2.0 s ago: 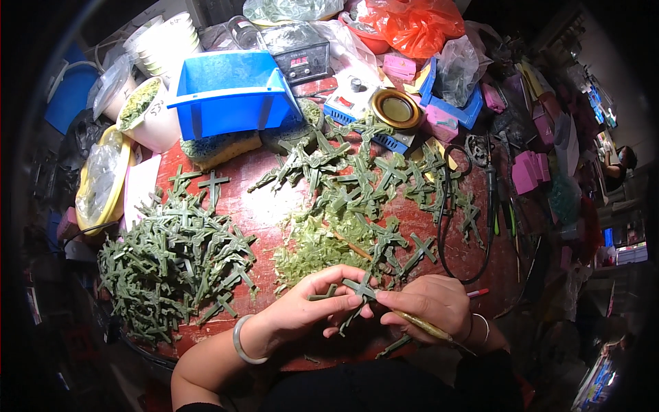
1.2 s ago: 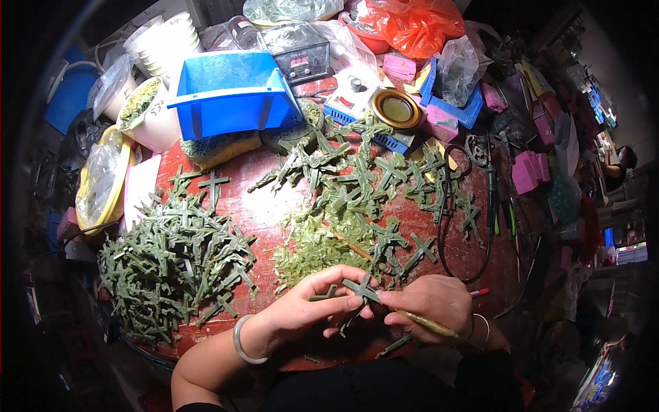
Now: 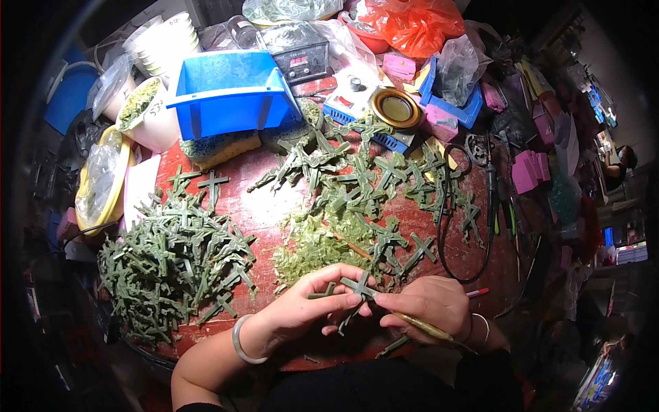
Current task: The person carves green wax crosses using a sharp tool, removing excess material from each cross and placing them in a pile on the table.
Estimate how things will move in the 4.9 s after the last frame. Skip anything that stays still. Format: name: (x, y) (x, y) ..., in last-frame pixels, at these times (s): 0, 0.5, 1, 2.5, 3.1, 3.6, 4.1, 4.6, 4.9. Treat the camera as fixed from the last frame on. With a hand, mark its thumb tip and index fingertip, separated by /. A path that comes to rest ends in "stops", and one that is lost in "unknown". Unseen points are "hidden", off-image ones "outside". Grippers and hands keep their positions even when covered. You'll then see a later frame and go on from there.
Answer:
yellow-handled carving knife: (422, 325) (422, 327) (422, 327) (410, 291) (421, 316) (429, 303) (426, 292) (443, 295) (434, 285)
green wax cross: (359, 290) (358, 290) (357, 290) (373, 306) (357, 289) stops
green wax cross: (326, 293) (325, 292) (324, 292) (331, 308) (325, 294) (329, 296) (329, 303) (327, 299) (325, 296)
left hand: (358, 297)/(369, 283) (356, 295)/(368, 282) (355, 295)/(367, 281) (362, 322)/(377, 294) (356, 300)/(375, 277) (359, 300)/(377, 265) (357, 305)/(377, 276) (357, 297)/(370, 267) (357, 295)/(373, 266)
right hand: (383, 321)/(383, 299) (380, 321)/(380, 300) (382, 321)/(382, 299) (387, 304)/(380, 287) (387, 308)/(382, 283) (398, 298)/(392, 277) (397, 299)/(386, 276) (408, 282)/(411, 267) (402, 286)/(400, 267)

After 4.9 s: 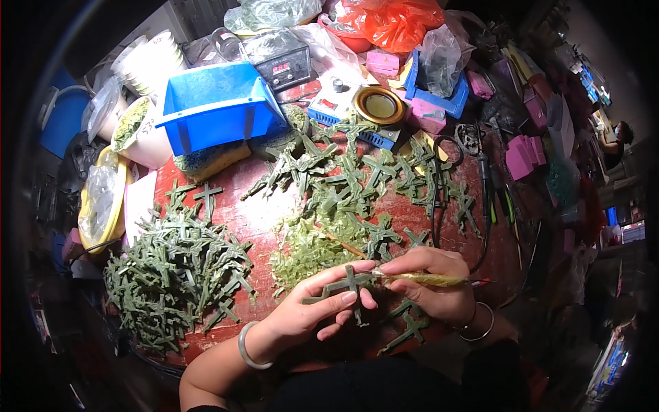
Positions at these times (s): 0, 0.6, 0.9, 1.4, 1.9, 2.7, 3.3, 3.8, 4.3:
yellow-handled carving knife: (427, 279) (414, 293) (425, 293) (419, 312) (425, 296) (415, 293) (405, 255) (401, 261) (400, 298)
green wax cross: (353, 284) (356, 292) (342, 278) (345, 282) (345, 282) (345, 284) (333, 276) (325, 286) (333, 286)
green wax cross: (374, 244) (374, 244) (374, 244) (374, 244) (374, 244) (374, 244) (374, 244) (372, 248) (361, 278)
green wax cross: (321, 297) (323, 300) (301, 285) (303, 280) (302, 280) (304, 288) (304, 285) (310, 290) (318, 296)
left hand: (352, 294)/(367, 264) (354, 299)/(372, 274) (335, 281)/(360, 265) (330, 280)/(357, 265) (330, 280)/(358, 261) (335, 287)/(361, 262) (339, 280)/(348, 265) (349, 304)/(334, 286) (347, 292)/(348, 268)
right hand: (395, 282)/(391, 263) (385, 295)/(374, 276) (389, 291)/(384, 274) (385, 297)/(375, 288) (394, 281)/(385, 273) (385, 287)/(377, 276) (395, 250)/(391, 231) (397, 253)/(393, 240) (387, 296)/(377, 286)

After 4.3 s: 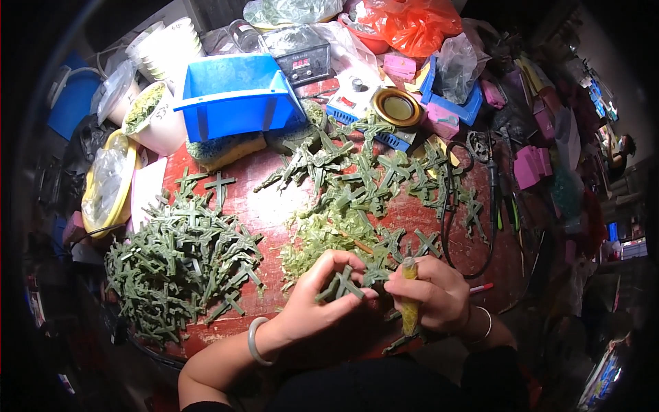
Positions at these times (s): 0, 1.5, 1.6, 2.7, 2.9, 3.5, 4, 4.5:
yellow-handled carving knife: (410, 297) (413, 294) (412, 293) (419, 310) (427, 310) (435, 298) (427, 315) (429, 317)
green wax cross: (344, 282) (353, 295) (353, 295) (344, 281) stops
green wax cross: (375, 275) (383, 295) (383, 294) (364, 280) (367, 281) (362, 278) (361, 285) (357, 283)
left hand: (357, 289)/(359, 265) (370, 309)/(382, 293) (371, 308)/(382, 293) (363, 290)/(375, 268) (363, 295)/(372, 271) (363, 292)/(375, 263) (366, 307)/(375, 267) (364, 304)/(373, 263)
right hand: (396, 295)/(390, 284) (388, 292)/(387, 281) (388, 292)/(388, 282) (387, 300)/(383, 285) (388, 299)/(385, 281) (400, 292)/(400, 272) (387, 311)/(385, 292) (388, 301)/(389, 285)

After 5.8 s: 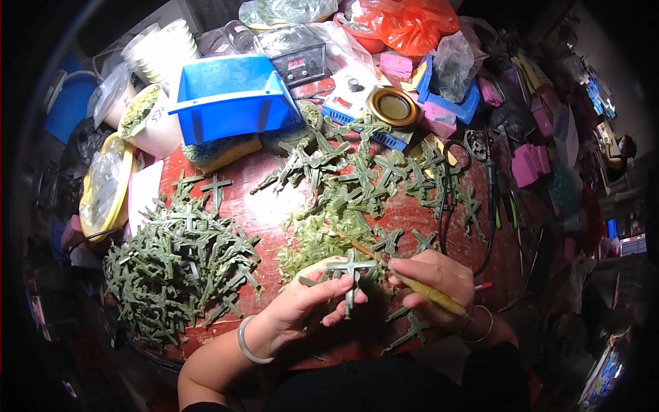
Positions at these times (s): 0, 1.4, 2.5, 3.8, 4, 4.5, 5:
yellow-handled carving knife: (428, 293) (428, 320) (430, 281) (428, 279) (429, 279) (429, 269) (435, 303)
green wax cross: (350, 270) (356, 283) (354, 279) (359, 284) stops
left hand: (349, 279)/(361, 268) (335, 289)/(369, 264) (348, 296)/(360, 254) (352, 303)/(367, 259) (353, 299)/(365, 257) (349, 296)/(359, 260) (351, 295)/(358, 284)
right hand: (395, 296)/(394, 266) (388, 311)/(381, 298) (401, 293)/(389, 277) (405, 296)/(397, 275) (401, 293)/(396, 275) (403, 282)/(400, 264) (404, 303)/(397, 294)

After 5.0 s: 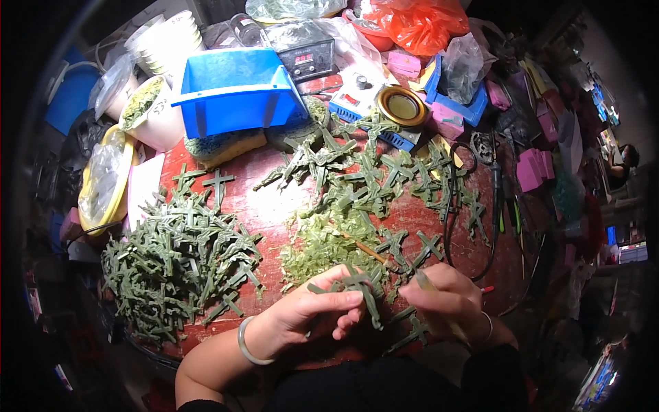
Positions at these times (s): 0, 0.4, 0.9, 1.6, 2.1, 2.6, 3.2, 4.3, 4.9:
yellow-handled carving knife: (441, 307) (418, 306) (428, 283) (427, 291) (439, 310) (442, 309) (442, 314) (456, 292) (430, 295)
green wax cross: (340, 285) (350, 303) (333, 267) (342, 264) (336, 262) stops
green wax cross: (361, 285) (376, 304) (387, 299) (375, 292) (370, 291) (369, 296) (369, 296) (370, 300) (380, 295)
green wax cross: (320, 289) (335, 305) (312, 284) (333, 301) (329, 300) (328, 301) (329, 300) (329, 302) (333, 311)
left hand: (355, 296)/(362, 285) (371, 317)/(373, 308) (350, 280)/(351, 264) (366, 313)/(382, 269) (361, 315)/(383, 270) (358, 316)/(381, 273) (360, 317)/(382, 277) (363, 317)/(384, 277) (362, 306)/(378, 270)
right hand: (408, 305)/(402, 297) (389, 312)/(382, 295) (399, 290)/(399, 280) (393, 293)/(395, 272) (392, 308)/(393, 292) (396, 301)/(396, 287) (396, 307)/(396, 296) (412, 303)/(407, 290) (391, 284)/(398, 279)

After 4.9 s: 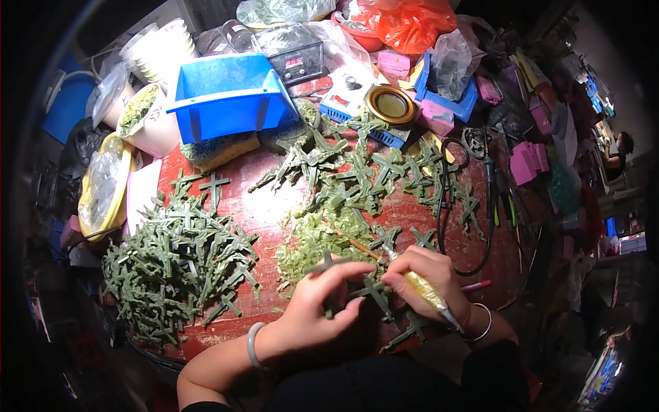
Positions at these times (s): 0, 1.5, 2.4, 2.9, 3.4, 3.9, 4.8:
yellow-handled carving knife: (424, 289) (412, 317) (436, 316) (441, 302) (435, 326) (418, 312) (419, 306)
green wax cross: (375, 291) (357, 279) (350, 289) (349, 299) (347, 299) (360, 297) (360, 283)
green wax cross: (328, 308) (320, 301) (305, 288) (306, 293) (306, 294) (321, 298) (320, 292)
left hand: (358, 303)/(371, 266) (355, 286)/(354, 275) (344, 293)/(354, 288) (345, 303)/(356, 298) (344, 310)/(359, 304) (359, 306)/(359, 306) (359, 293)/(364, 286)
right hand: (386, 280)/(392, 275) (380, 302)/(381, 286) (391, 315)/(393, 294) (398, 307)/(404, 283) (392, 317)/(395, 298) (382, 301)/(382, 280) (392, 292)/(391, 273)

